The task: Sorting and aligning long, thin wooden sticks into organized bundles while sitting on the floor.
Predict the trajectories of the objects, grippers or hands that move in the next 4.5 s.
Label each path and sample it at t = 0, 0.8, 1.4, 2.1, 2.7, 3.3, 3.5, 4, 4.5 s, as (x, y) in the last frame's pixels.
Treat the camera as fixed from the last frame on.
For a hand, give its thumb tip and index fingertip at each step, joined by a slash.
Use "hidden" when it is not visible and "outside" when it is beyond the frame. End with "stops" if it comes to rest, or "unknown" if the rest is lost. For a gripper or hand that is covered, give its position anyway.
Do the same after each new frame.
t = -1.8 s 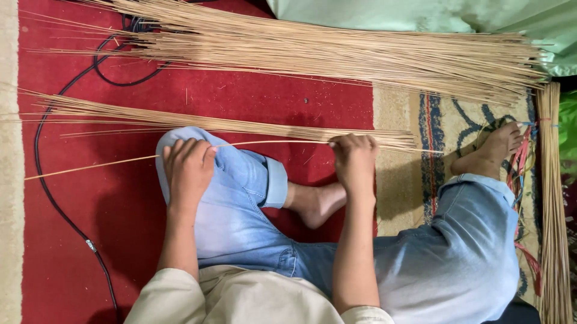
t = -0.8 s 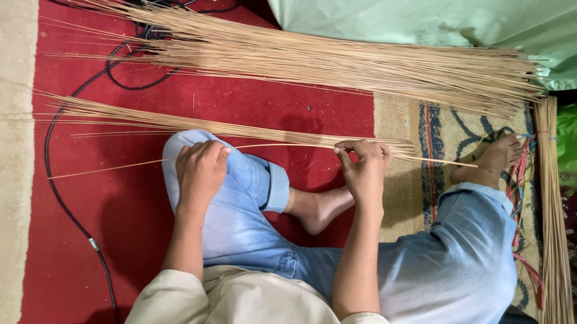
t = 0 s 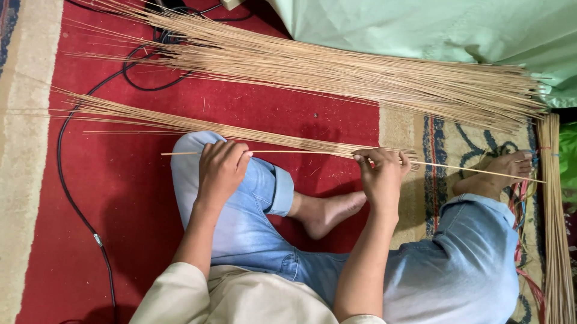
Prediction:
single thin wooden stick: (353, 157) (385, 169) (393, 165) (316, 154) (219, 130) (254, 137) hidden hidden hidden
left hand: (252, 151)/(247, 150) (306, 148)/(302, 156) (252, 139)/(247, 144) (279, 151)/(272, 154) (259, 128)/(255, 129) (273, 137)/(270, 139) (274, 139)/(274, 140) (283, 152)/(281, 137) (289, 138)/(277, 132)
right hand: (353, 157)/(354, 158) (341, 164)/(340, 164) (376, 159)/(373, 159) (313, 156)/(317, 156) (337, 144)/(336, 144) (374, 154)/(373, 150) (368, 160)/(374, 149) (360, 165)/(364, 151) (356, 164)/(360, 146)

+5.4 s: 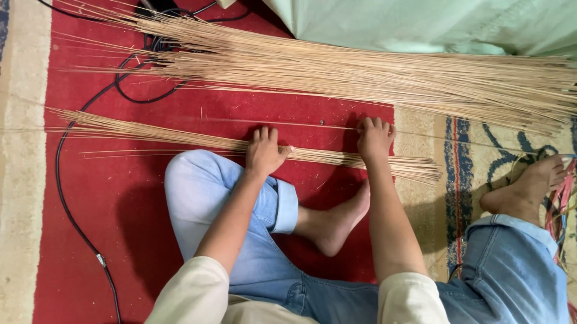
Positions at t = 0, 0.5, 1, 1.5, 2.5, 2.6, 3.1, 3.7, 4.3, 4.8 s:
small bundle of thin wooden sticks: (247, 147) (238, 156) stops
single thin wooden stick: (379, 131) (361, 148) (229, 195) (234, 210) (251, 198) (235, 208) (253, 191) (333, 200) (320, 196) (274, 208)
left hand: (290, 150)/(274, 133) (301, 162)/(297, 142) (255, 195)/(238, 199) (271, 213)/(254, 217) (233, 194)/(228, 206) (266, 204)/(263, 213) (229, 200)/(227, 202) (246, 203)/(238, 211) (246, 198)/(230, 202) (252, 207)/(236, 215)
right hand: (359, 131)/(363, 129) (351, 152)/(347, 149) (329, 188)/(329, 194) (348, 207)/(349, 206) (428, 207)/(431, 210) (374, 209)/(376, 207) (421, 196)/(423, 196) (389, 204)/(388, 199) (403, 205)/(404, 203) (385, 210)/(389, 206)

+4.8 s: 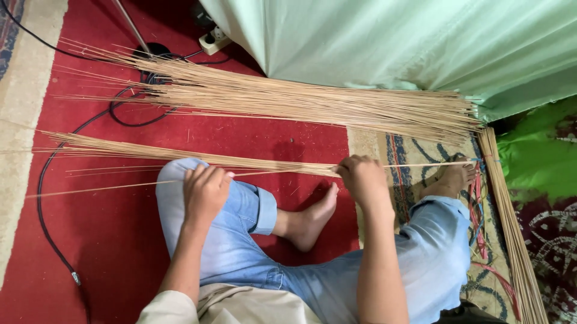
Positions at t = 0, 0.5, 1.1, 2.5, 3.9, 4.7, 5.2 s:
single thin wooden stick: (252, 174) (259, 179) (323, 170) (196, 170) (256, 165) (237, 172) (288, 162)
left hand: (235, 171)/(222, 181) (259, 179)/(247, 184) (248, 171)/(241, 173) (234, 167)/(225, 173) (231, 164)/(225, 173) (250, 170)/(240, 175) (225, 168)/(218, 172)
right hand: (337, 171)/(340, 169) (318, 173)/(317, 176) (355, 173)/(358, 173) (330, 174)/(329, 171) (328, 167)/(327, 164) (319, 167)/(318, 166) (351, 163)/(351, 162)

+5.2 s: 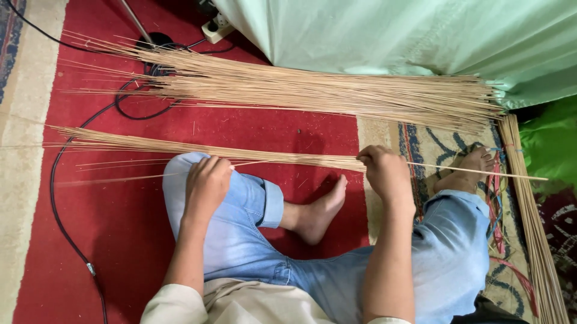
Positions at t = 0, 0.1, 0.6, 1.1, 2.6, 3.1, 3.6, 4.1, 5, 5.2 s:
single thin wooden stick: (298, 159) (304, 159) (275, 175) (248, 163) (257, 164) (285, 170) (256, 162) (208, 156) (224, 147) (237, 149)
left hand: (234, 165)/(227, 170) (238, 166)/(232, 173) (262, 178)/(253, 184) (229, 164)/(220, 169) (231, 165)/(219, 171) (252, 171)/(245, 175) (245, 161)/(240, 166) (209, 150)/(203, 158) (233, 145)/(227, 149) (259, 148)/(254, 152)
right hand: (362, 160)/(362, 158) (350, 162)/(349, 161) (331, 170)/(331, 167) (344, 165)/(347, 164) (345, 168)/(348, 171) (325, 173)/(325, 171) (320, 169)/(322, 169) (345, 176)/(343, 175) (350, 164)/(350, 163) (329, 158)/(327, 158)

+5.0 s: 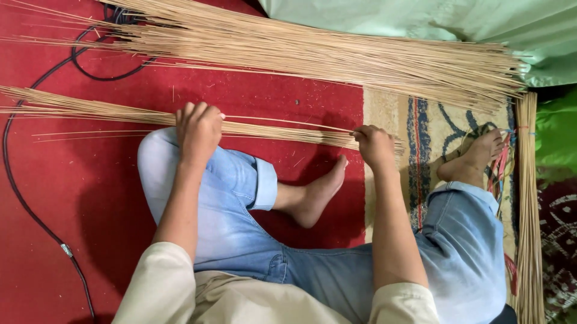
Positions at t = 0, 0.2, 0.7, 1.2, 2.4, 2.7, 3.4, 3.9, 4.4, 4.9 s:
small bundle of thin wooden sticks: (206, 124) (206, 124) (206, 118) (210, 125) (213, 122) (217, 125) (229, 123) (220, 123) (217, 126) (207, 126)
single thin wooden stick: (212, 115) (227, 118) hidden hidden hidden hidden hidden hidden hidden hidden
left hand: (223, 114)/(215, 119) (253, 118)/(248, 123) (254, 138)/(254, 116) (255, 137)/(255, 129) (250, 128)/(249, 128) (254, 125)/(249, 128) (259, 138)/(253, 134) (258, 140)/(253, 134) (258, 138)/(256, 134) (260, 136)/(259, 131)
right hand: (356, 135)/(355, 134) (332, 129)/(331, 128) (339, 153)/(347, 126) (347, 148)/(349, 142) (398, 154)/(401, 138) (445, 145)/(439, 142) (457, 133)/(444, 124) (440, 131)/(425, 133) (433, 127)/(424, 125) (336, 133)/(342, 124)

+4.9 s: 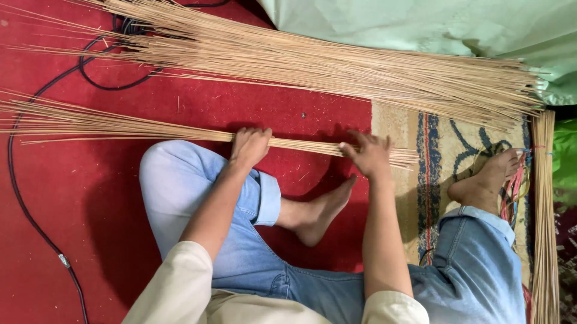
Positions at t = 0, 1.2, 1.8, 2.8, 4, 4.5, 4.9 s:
small bundle of thin wooden sticks: (211, 135) (199, 119) (205, 131) stops
single thin wooden stick: hidden hidden hidden hidden (336, 89) (328, 100) (309, 119)
left hand: (266, 142)/(264, 137) (258, 131)/(258, 124) (257, 142)/(252, 134) (273, 133)/(264, 113) (276, 111)/(267, 85) (261, 115)/(262, 96) (204, 118)/(203, 115)
right hand: (342, 143)/(349, 133) (344, 146)/(353, 150) (337, 156)/(345, 145) (338, 142)/(347, 131) (335, 137)/(346, 127) (336, 133)/(351, 118) (344, 123)/(347, 121)

